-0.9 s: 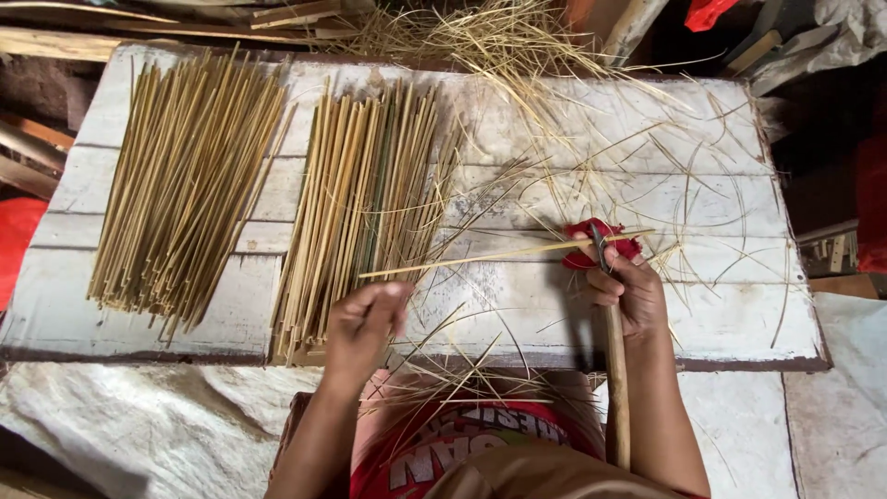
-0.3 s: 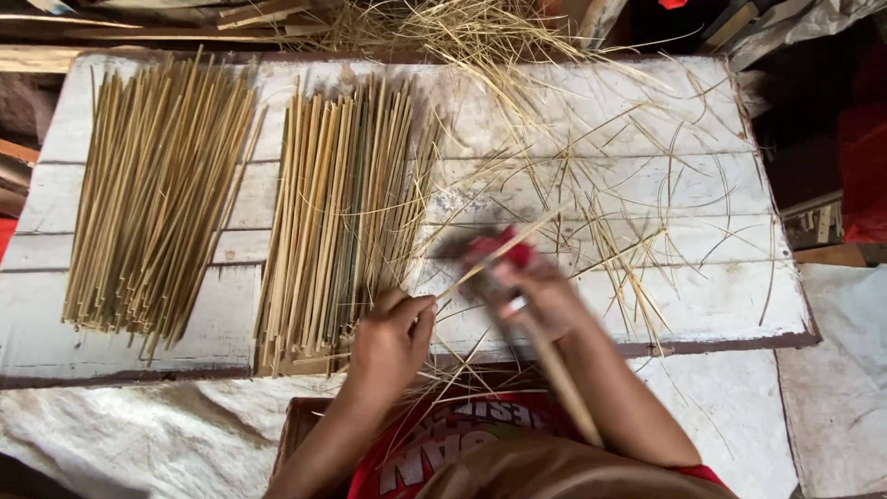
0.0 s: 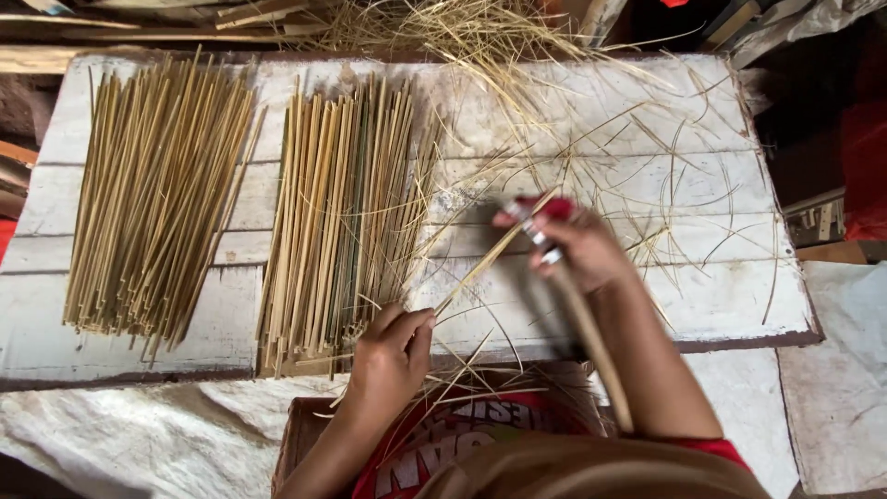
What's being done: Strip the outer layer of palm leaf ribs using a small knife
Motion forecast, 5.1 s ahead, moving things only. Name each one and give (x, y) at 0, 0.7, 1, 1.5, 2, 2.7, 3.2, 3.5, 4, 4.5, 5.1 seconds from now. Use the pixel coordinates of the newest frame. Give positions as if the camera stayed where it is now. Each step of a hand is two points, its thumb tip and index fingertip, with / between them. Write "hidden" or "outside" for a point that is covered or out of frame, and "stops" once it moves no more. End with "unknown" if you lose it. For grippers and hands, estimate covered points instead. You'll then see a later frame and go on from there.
thin palm leaf rib: (488, 259) (487, 269) (484, 262) (463, 261) (465, 270) (466, 275) (475, 269) (479, 280) (480, 275) (462, 266) (468, 280)
small knife with long wooden handle: (579, 312) (588, 314) (511, 371) (560, 334) (582, 334) (515, 364) (508, 372) (608, 311) (582, 308) (506, 372) (510, 372)
left hand: (426, 323)/(432, 310) (428, 339)/(436, 335) (428, 333)/(438, 329) (417, 341)/(424, 314) (417, 350)/(427, 330) (423, 346)/(435, 340) (414, 342)/(426, 331) (414, 359)/(425, 343) (425, 359)/(435, 332) (416, 353)/(428, 328) (424, 359)/(439, 341)
right hand: (525, 223)/(509, 210) (538, 227)/(515, 210) (463, 306)/(443, 279) (527, 247)/(549, 207) (541, 260)/(546, 233) (460, 307)/(451, 304) (456, 327)/(441, 318) (559, 215)/(548, 204) (537, 213)/(509, 198) (456, 309)/(435, 282) (448, 318)/(428, 295)

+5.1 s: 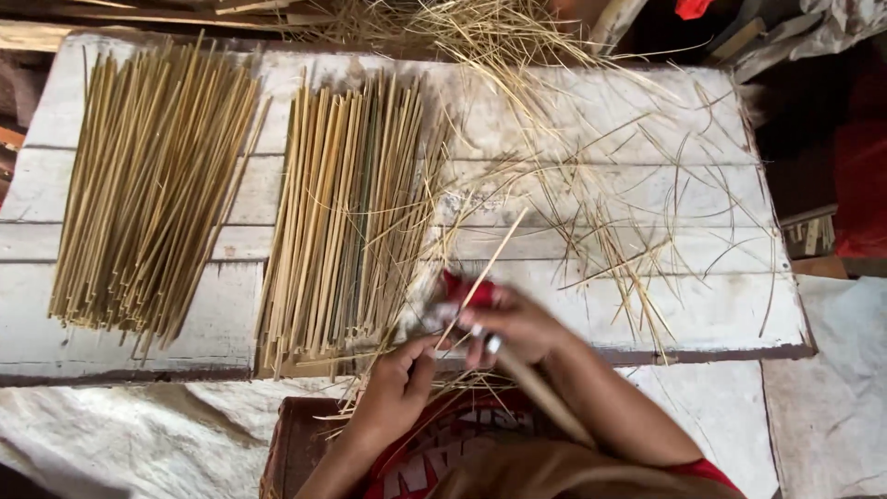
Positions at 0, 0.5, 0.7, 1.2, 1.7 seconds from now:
thin palm leaf rib: (480, 281) (479, 297) (474, 288) (454, 311) (453, 312)
small knife with long wooden handle: (524, 377) (573, 336) (545, 361) (517, 382) (541, 357)
left hand: (433, 361)/(448, 343) (427, 361)/(448, 349) (429, 354)/(452, 353) (434, 351)/(443, 325) (435, 343)/(441, 338)
right hand: (463, 320)/(440, 296) (508, 256)/(486, 234) (496, 278)/(476, 267) (475, 317)/(457, 286) (492, 295)/(473, 267)

